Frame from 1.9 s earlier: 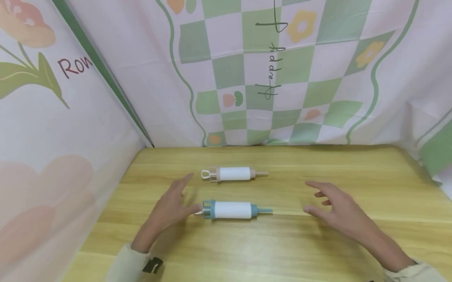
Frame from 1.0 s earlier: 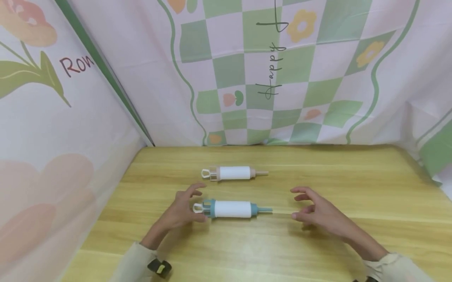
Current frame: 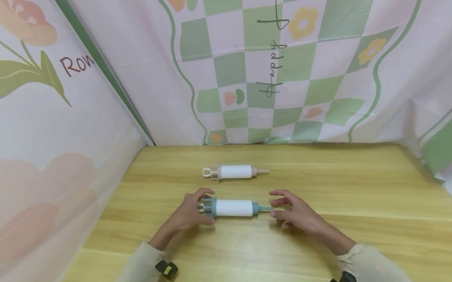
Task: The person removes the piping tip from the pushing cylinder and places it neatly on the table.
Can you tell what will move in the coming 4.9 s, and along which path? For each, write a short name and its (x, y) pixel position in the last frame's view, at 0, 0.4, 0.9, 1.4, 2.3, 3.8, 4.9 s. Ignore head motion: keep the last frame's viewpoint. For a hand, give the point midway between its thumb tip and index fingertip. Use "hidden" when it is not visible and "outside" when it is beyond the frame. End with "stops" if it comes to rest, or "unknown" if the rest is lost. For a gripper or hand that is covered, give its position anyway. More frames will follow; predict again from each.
white piping cylinder with blue plunger end: (230, 208) (230, 208) (230, 208) (229, 209) (238, 203) (244, 205) (242, 204)
blue screw ring: (256, 208) (256, 208) (256, 208) (255, 209) (268, 204) (275, 205) (273, 205)
blue piping tip: (266, 208) (266, 208) (267, 209) (266, 209) (281, 205) (289, 205) (289, 204)
left hand: (223, 207) (225, 208) (226, 209) (224, 210) (232, 202) stops
right hand: (279, 202) (272, 204) (266, 207) (264, 209) (276, 203) (285, 202) (285, 198)

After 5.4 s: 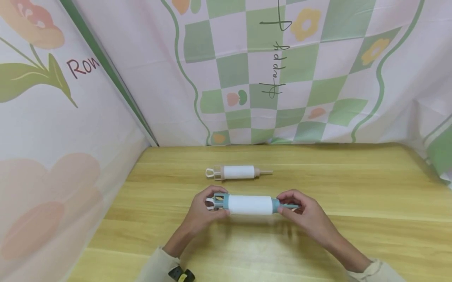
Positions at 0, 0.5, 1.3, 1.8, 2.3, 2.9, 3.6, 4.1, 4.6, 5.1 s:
white piping cylinder with blue plunger end: (245, 204) (246, 205) (244, 205) (244, 206) (244, 206) (244, 206) (242, 206) (239, 205) (237, 204) (236, 208)
left hand: (238, 202) (238, 203) (237, 203) (236, 203) (236, 203) (236, 203) (234, 203) (232, 203) (230, 202) (229, 206)

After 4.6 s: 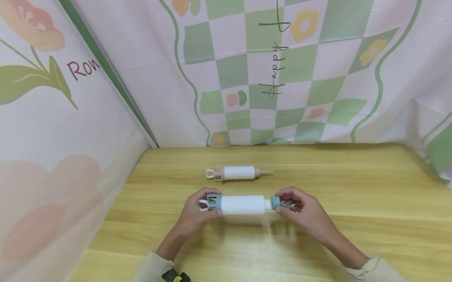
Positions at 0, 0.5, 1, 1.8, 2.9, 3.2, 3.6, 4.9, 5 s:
white piping cylinder with blue plunger end: (237, 204) (239, 209) (239, 214) stops
left hand: (230, 203) (229, 207) (229, 212) (229, 214) (226, 204) (229, 200) (247, 199) (286, 212) (287, 213)

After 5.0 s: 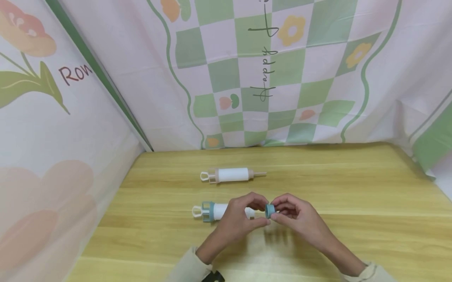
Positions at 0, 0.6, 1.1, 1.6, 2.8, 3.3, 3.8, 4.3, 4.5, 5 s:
blue screw ring: (270, 210) (265, 207) (265, 208) (267, 210) (268, 211) (268, 211) (269, 211) (272, 211) (274, 210) (283, 208)
blue piping tip: (278, 211) (275, 209) (276, 209) (277, 210) (273, 211) (274, 211) (264, 210) (264, 210) (265, 210) (270, 212)
right hand: (280, 210) (287, 210) (291, 210) (290, 212) (286, 213) (284, 208) (279, 209) (283, 210) (285, 209) (294, 207)

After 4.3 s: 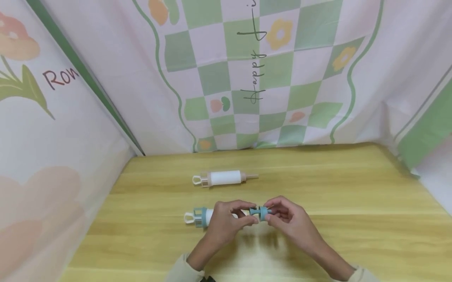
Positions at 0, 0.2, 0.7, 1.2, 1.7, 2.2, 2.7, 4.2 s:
blue screw ring: (263, 213) (266, 212) (275, 209) (289, 209) (302, 212) (305, 212) (309, 214) (313, 218)
blue piping tip: (256, 211) (257, 212) (262, 213) (269, 217) (275, 217) (285, 217) (292, 217) (291, 218)
left hand: (268, 213) (266, 213) (267, 213) (271, 220) (278, 221) (288, 223) (295, 222) (295, 223)
right hand: (274, 211) (276, 211) (286, 208) (299, 208) (312, 210) (314, 211) (316, 214) (317, 219)

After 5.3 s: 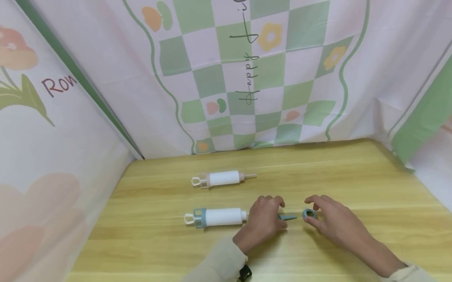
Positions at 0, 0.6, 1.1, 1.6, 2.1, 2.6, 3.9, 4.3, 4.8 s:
left hand: (295, 216) (289, 210) (274, 203) (256, 199) (237, 185) (224, 181) (213, 176) stops
right hand: (313, 210) (306, 204) (294, 196) (284, 186) (279, 180) (274, 176) (266, 173) (264, 171) (261, 172)

